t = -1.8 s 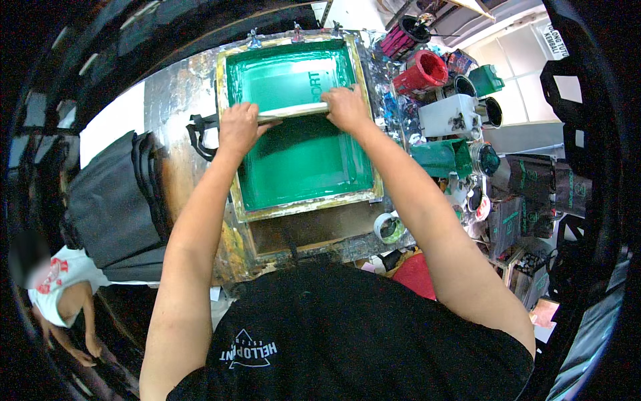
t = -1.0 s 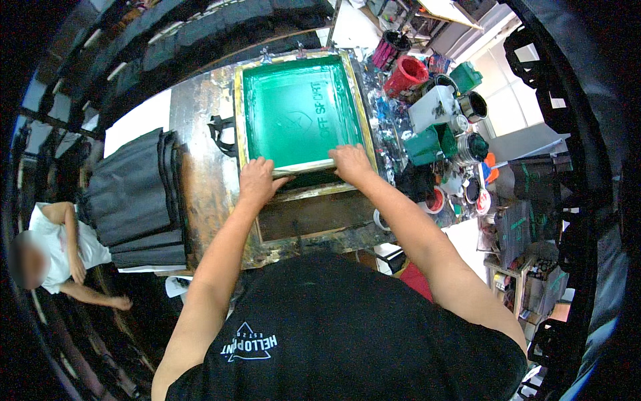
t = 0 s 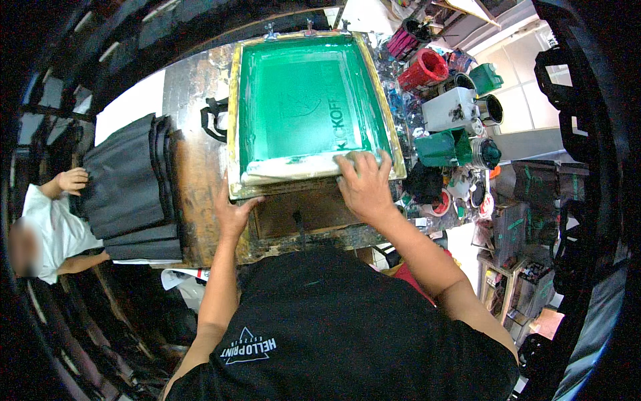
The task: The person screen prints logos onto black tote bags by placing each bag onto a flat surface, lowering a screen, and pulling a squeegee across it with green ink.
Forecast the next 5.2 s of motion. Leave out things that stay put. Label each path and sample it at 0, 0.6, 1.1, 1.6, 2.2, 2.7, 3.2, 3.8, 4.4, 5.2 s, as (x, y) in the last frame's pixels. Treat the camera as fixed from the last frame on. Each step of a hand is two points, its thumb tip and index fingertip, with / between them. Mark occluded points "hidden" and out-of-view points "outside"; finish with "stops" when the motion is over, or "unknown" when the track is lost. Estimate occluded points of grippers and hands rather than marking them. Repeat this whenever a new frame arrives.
wooden squeegee: (306, 168) (299, 9) (306, 1) outside outside outside outside outside outside outside
green printing screen in wooden frame: (309, 108) (311, 45) (320, 34) (311, 32) (298, 28) (302, 24) (310, 13) (321, 18) (310, 24) (321, 21)
black tote bag: (215, 119) (215, 119) (304, 115) (169, 199) (92, 352) (92, 352) (92, 352) (92, 352) (92, 352) hidden
black tote bag: (122, 180) (122, 180) (122, 180) (122, 180) (122, 180) (128, 176) (132, 179) (284, 129) (312, 121) (316, 120)
left hand: (257, 197)/(231, 174) (247, 152)/(215, 146) (230, 135)/(226, 136) (109, 244)/(112, 244) (214, 191)/(206, 188) (171, 180)/(163, 185) (174, 157)/(168, 158) (318, 163)/(308, 142) (330, 164)/(327, 142) (305, 114)/(305, 91)
right hand: (341, 178)/(338, 158) outside/(356, 3) outside outside outside outside outside outside outside outside

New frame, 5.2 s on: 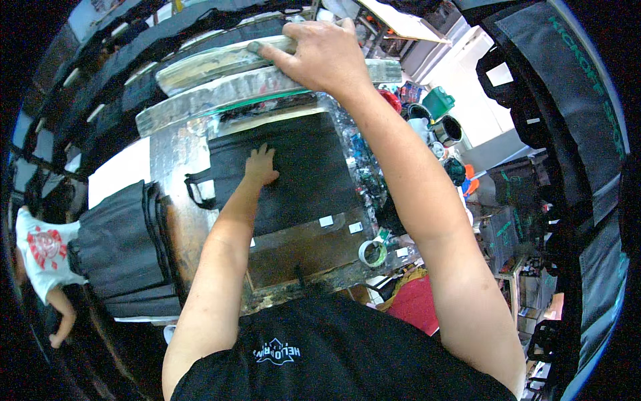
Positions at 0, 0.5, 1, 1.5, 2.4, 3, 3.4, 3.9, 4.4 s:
wooden squeegee: (250, 55) (243, 51) (301, 14) (255, 21) (261, 7) (264, 3) (269, 2) (264, 4) (259, 4)
green printing screen in wooden frame: (265, 88) (263, 88) (288, 100) (273, 81) (275, 64) (274, 61) (275, 59) (274, 59) (266, 61)
small black rag: hidden hidden hidden hidden (325, 149) (276, 98) (267, 96) (266, 101) (261, 99)
left hand: (272, 172)/(268, 150) (293, 152)/(278, 116) (235, 94)/(211, 37) (227, 59)/(213, 15) (237, 44)/(213, 5) (242, 40)/(218, 7) (245, 38)/(220, 5) (242, 38)/(217, 5) (252, 37)/(223, 4)
right hand: (255, 53)/(285, 41) (247, 58)/(279, 47) (255, 51)/(290, 16) (391, 226)/(406, 216) (314, 142)/(318, 140) (276, 95)/(285, 97) (265, 94)/(271, 95) (269, 95)/(276, 97) (270, 93)/(275, 95)

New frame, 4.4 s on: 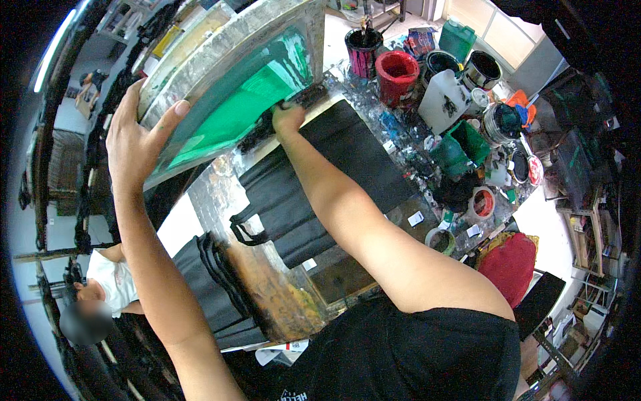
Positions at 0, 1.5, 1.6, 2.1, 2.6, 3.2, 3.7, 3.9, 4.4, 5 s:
wooden squeegee: (184, 48) (215, 75) (225, 89) (227, 133) (232, 173) (318, 200) (334, 225) (323, 204) (293, 131) (281, 116)
green printing screen in wooden frame: (234, 96) (256, 116) (248, 139) (246, 148) (274, 174) (318, 180) (319, 178) (316, 175) (323, 175) (325, 175)
left hand: (195, 90)/(155, 70) (225, 137)/(164, 98) (230, 143)/(158, 96) (229, 146)/(135, 98) (214, 283)/(231, 228) (279, 278)/(310, 256) (278, 276)/(310, 258) (277, 277)/(309, 255) (288, 280)/(318, 260) (312, 267)/(330, 277)
right hand: (286, 99)/(292, 98) (471, 170)/(487, 129) (310, 116)/(322, 26) (185, 120)/(207, 88) (238, 183)/(248, 146) (351, 198)/(336, 181) (357, 215)/(343, 206) (345, 196)/(331, 187) (316, 125)/(299, 113) (302, 107)/(288, 97)

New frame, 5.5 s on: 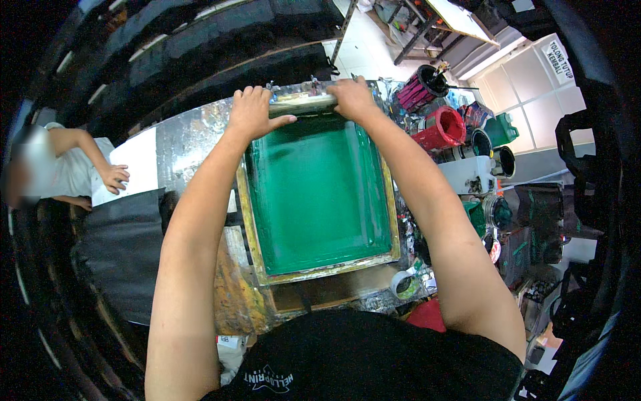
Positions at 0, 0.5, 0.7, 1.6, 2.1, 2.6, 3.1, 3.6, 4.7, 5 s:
wooden squeegee: (302, 103) (307, 115) (308, 131) (323, 237) (314, 248) (326, 256) (331, 257) (334, 139) (305, 118) (331, 139)
green printing screen in wooden frame: (316, 188) (316, 188) (316, 188) (316, 188) (316, 188) (319, 186) (329, 195) (335, 146) (313, 139) (333, 143)
left hand: (291, 117)/(266, 98) (297, 125)/(267, 117) (299, 143)/(269, 135) (312, 251)/(283, 240) (301, 259)/(260, 231) (278, 276)/(256, 256) (259, 275)/(236, 254) (229, 232)/(201, 221) (97, 260)/(91, 267) (264, 289)/(256, 287)
right hand: (334, 105)/(327, 93) (340, 120)/(337, 107) (343, 133)/(340, 122) (359, 235)/(356, 225) (353, 246)/(349, 222) (355, 261)/(342, 248) (363, 260)/(359, 242) (350, 146)/(392, 101) (354, 128)/(393, 91) (359, 151)/(398, 114)

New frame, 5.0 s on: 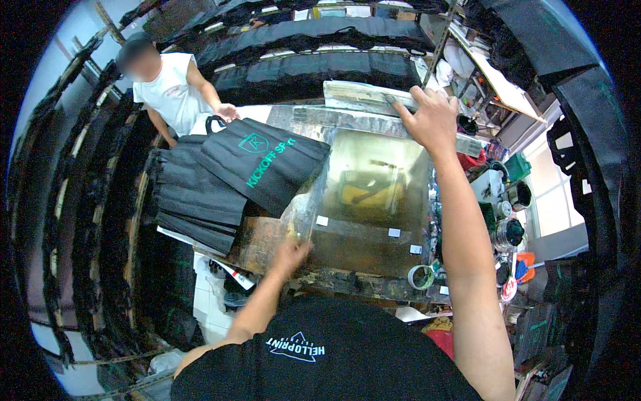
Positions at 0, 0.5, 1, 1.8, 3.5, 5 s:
wooden squeegee: (383, 99) (376, 96) (389, 89) (387, 87) (374, 136) (371, 135)
green printing screen in wooden frame: (386, 124) (371, 119) (376, 113) (375, 113) (369, 146) (369, 185)
black tote bag: (198, 195) (198, 195) (201, 192) (251, 178) (299, 164) (299, 164)
left hand: (303, 239)/(296, 240) (249, 235)/(242, 235) (241, 217)/(231, 214) (312, 183)/(305, 184) (276, 163)/(316, 160) (295, 221)/(311, 231)
right hand: (392, 103)/(412, 97) (393, 102)/(411, 95) (413, 95)/(425, 84) (409, 94)/(423, 84) (395, 149)/(410, 129) (393, 145)/(390, 127)

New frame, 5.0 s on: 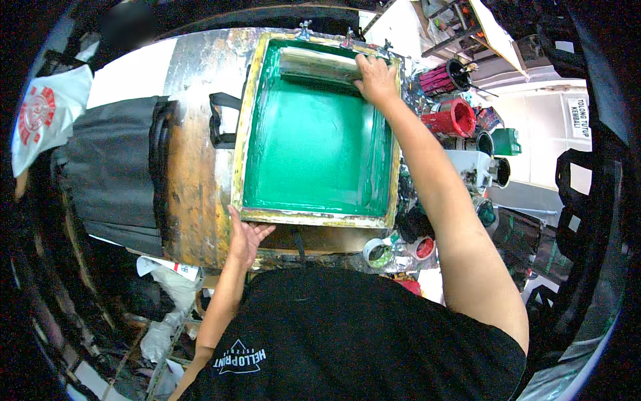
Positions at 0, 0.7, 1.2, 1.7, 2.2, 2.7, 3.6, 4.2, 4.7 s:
wooden squeegee: (329, 67) (326, 63) (338, 64) (331, 101) (322, 168) (318, 188) (310, 205) (327, 187) (366, 48)
green printing screen in wooden frame: (320, 135) (325, 131) (325, 131) (325, 131) (325, 131) (325, 131) (322, 133) (328, 136) (353, 72)
left hand: (228, 208)/(250, 202) (294, 109)/(273, 93) (330, 69)/(302, 53) (324, 108)/(294, 95) (314, 180)/(286, 164) (311, 202)/(286, 183) (251, 212)/(236, 183) (251, 199)/(226, 165) (254, 158)/(218, 133)
right hand: (358, 83)/(358, 60) (358, 71)/(351, 57) (362, 78)/(363, 68) (359, 113)/(359, 101) (352, 178)/(352, 167) (349, 200)/(349, 183) (330, 221)/(319, 204) (354, 205)/(353, 181) (373, 47)/(431, 71)

